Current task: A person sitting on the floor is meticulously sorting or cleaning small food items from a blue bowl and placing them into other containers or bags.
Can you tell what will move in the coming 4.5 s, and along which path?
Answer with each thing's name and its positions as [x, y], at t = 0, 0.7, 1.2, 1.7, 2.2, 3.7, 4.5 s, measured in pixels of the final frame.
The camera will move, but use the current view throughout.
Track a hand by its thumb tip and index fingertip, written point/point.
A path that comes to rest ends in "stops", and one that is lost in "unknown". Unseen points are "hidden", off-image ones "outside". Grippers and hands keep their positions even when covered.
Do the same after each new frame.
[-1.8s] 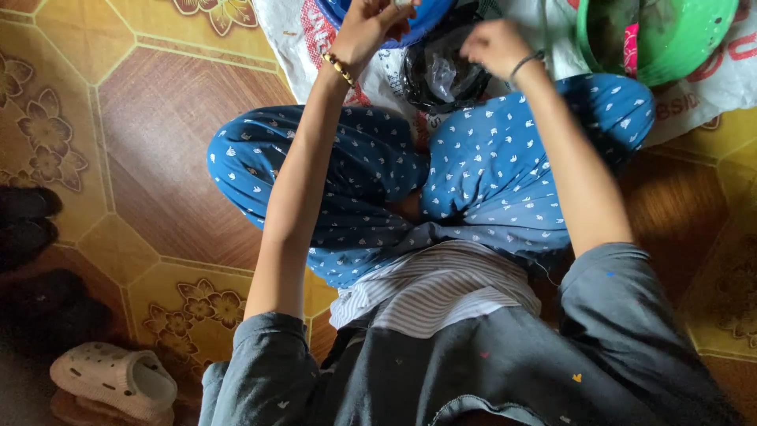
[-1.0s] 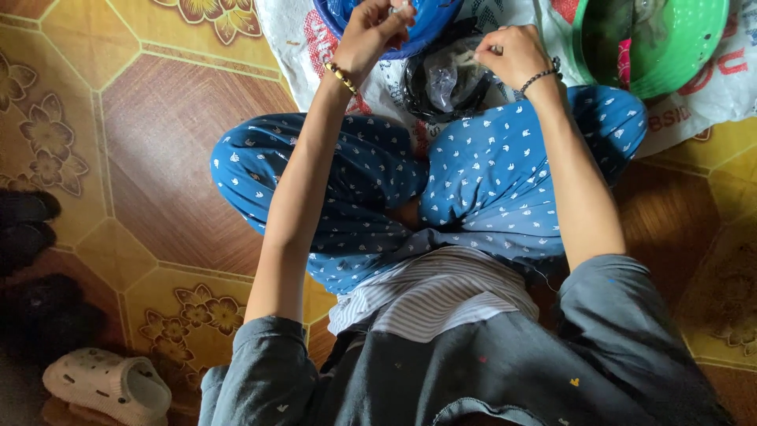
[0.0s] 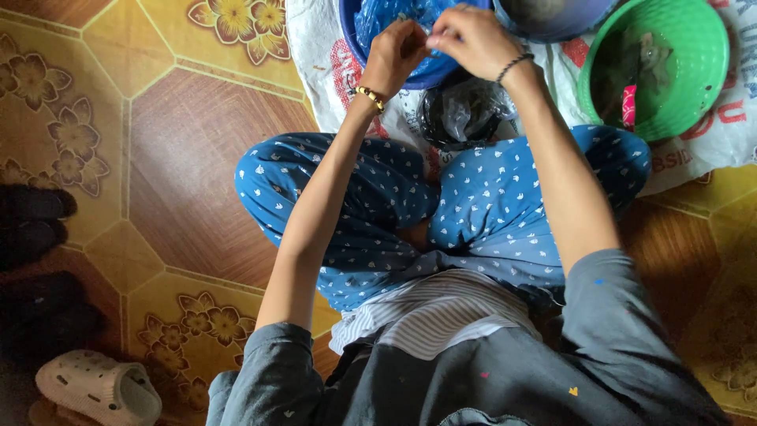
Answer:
small pale shrimp: [438, 34] [401, 18] hidden hidden hidden hidden hidden
left hand: [430, 48]/[425, 42] [407, 22]/[405, 21] [391, 17]/[391, 10] [387, 15]/[397, 25] [405, 21]/[414, 20] [407, 21]/[409, 19] [406, 25]/[416, 28]
right hand: [430, 41]/[437, 35] [415, 27]/[422, 37] [446, 18]/[438, 32] [478, 93]/[476, 89] [484, 74]/[485, 76] [419, 24]/[422, 30] outside

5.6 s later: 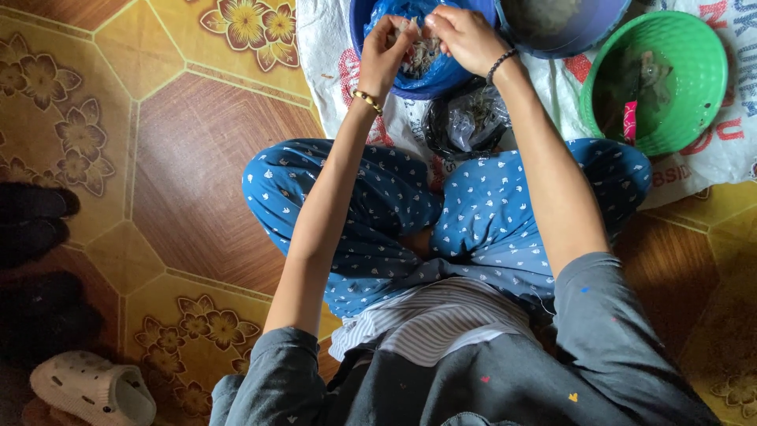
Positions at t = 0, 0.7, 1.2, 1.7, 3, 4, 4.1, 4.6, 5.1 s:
small pale shrimp: hidden hidden hidden hidden hidden [488, 94] [482, 89] [453, 60] [417, 23]
left hand: [414, 30]/[413, 27] [389, 12]/[394, 12] [383, 14]/[390, 12] [384, 24]/[391, 24] [437, 52]/[433, 42] [408, 24]/[412, 37] [404, 21]/[409, 34] [423, 35]/[418, 29] [416, 27]/[417, 26]

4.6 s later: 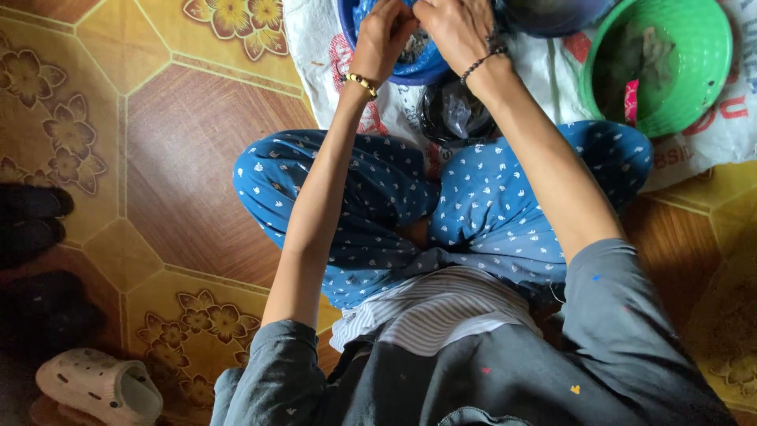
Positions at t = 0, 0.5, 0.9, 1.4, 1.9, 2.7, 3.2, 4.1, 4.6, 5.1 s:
small pale shrimp: [447, 46] [408, 9] [397, 5] hidden hidden hidden hidden hidden hidden hidden
left hand: [415, 22]/[410, 15] [407, 13]/[409, 12] [397, 6]/[399, 4] outside [371, 4]/[380, 6] [396, 14]/[401, 14] [427, 25]/[428, 21] [418, 23]/[410, 21] [376, 2]/[379, 1] [412, 25]/[415, 29]
right hand: [422, 9]/[428, 15] [419, 8]/[421, 15] [409, 13]/[413, 11] outside/[424, 7] [455, 37]/[457, 35] [475, 76]/[477, 79] [436, 20]/[437, 12] [408, 11]/[411, 9] unknown

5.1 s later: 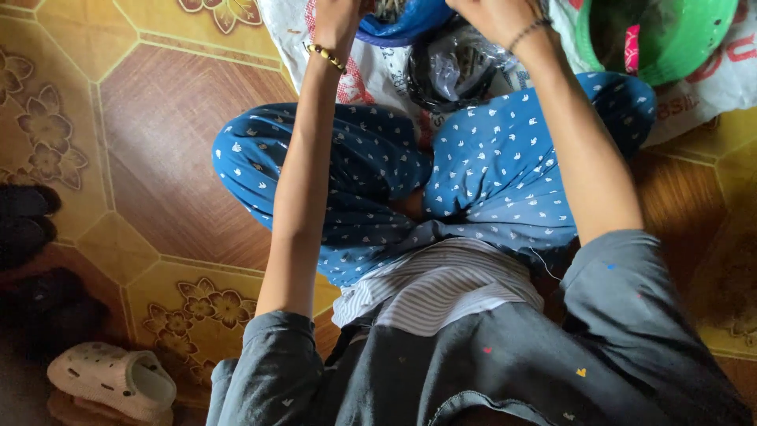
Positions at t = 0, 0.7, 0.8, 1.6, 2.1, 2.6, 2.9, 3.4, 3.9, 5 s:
left hand: outside/[400, 2] [397, 82]/[405, 72] [396, 82]/[400, 73] [396, 85]/[394, 79] [393, 83]/[391, 81] [409, 74]/[425, 73] [417, 18]/[427, 14] outside outside outside

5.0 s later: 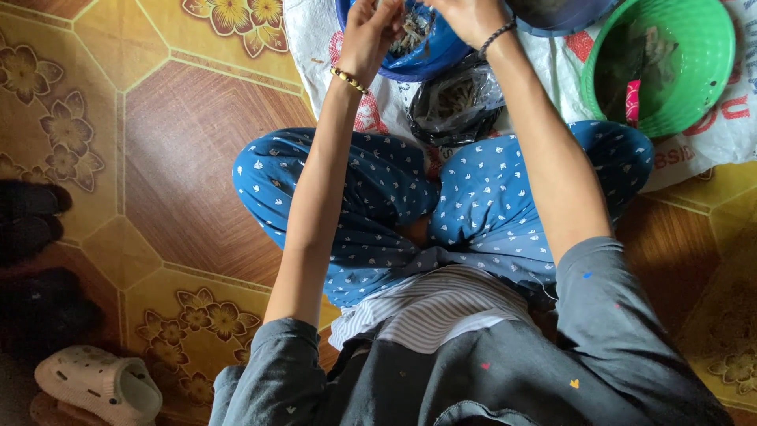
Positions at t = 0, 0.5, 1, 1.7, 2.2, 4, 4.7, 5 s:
small pale shrimp: hidden hidden hidden hidden hidden hidden [461, 86] [443, 37]
left hand: outside/[401, 5] [411, 28]/[422, 22] [389, 13]/[407, 8] [404, 20]/[410, 2] [403, 20]/[400, 21] [393, 19]/[401, 26] [405, 18]/[410, 17] [438, 43]/[440, 36]

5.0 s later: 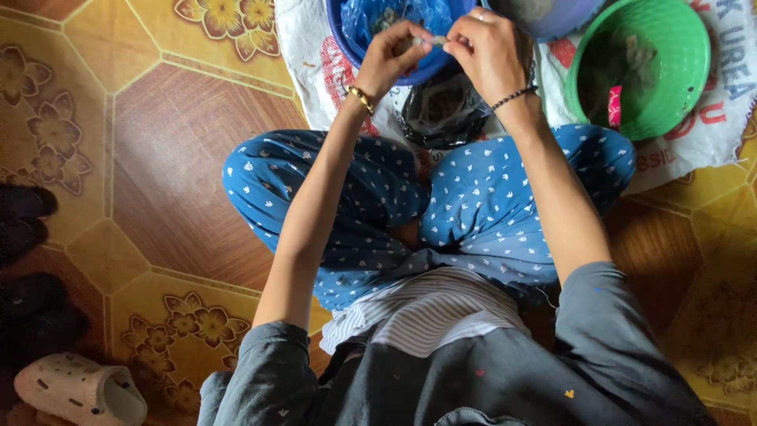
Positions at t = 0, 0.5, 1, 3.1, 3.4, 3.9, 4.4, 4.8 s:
small pale shrimp: [435, 40] [412, 31] [408, 22] hidden hidden hidden hidden hidden
small pale shrimp: hidden hidden hidden hidden [452, 66] [421, 14] hidden hidden
left hand: [430, 46]/[432, 38] [420, 36]/[418, 35] [409, 25]/[409, 28] unknown
right hand: [446, 46]/[452, 43] [423, 28]/[412, 9] [418, 20]/[424, 25] [448, 88]/[450, 84] [461, 75]/[464, 68] [428, 9]/outside [390, 3]/[385, 2] [375, 30]/[372, 29]

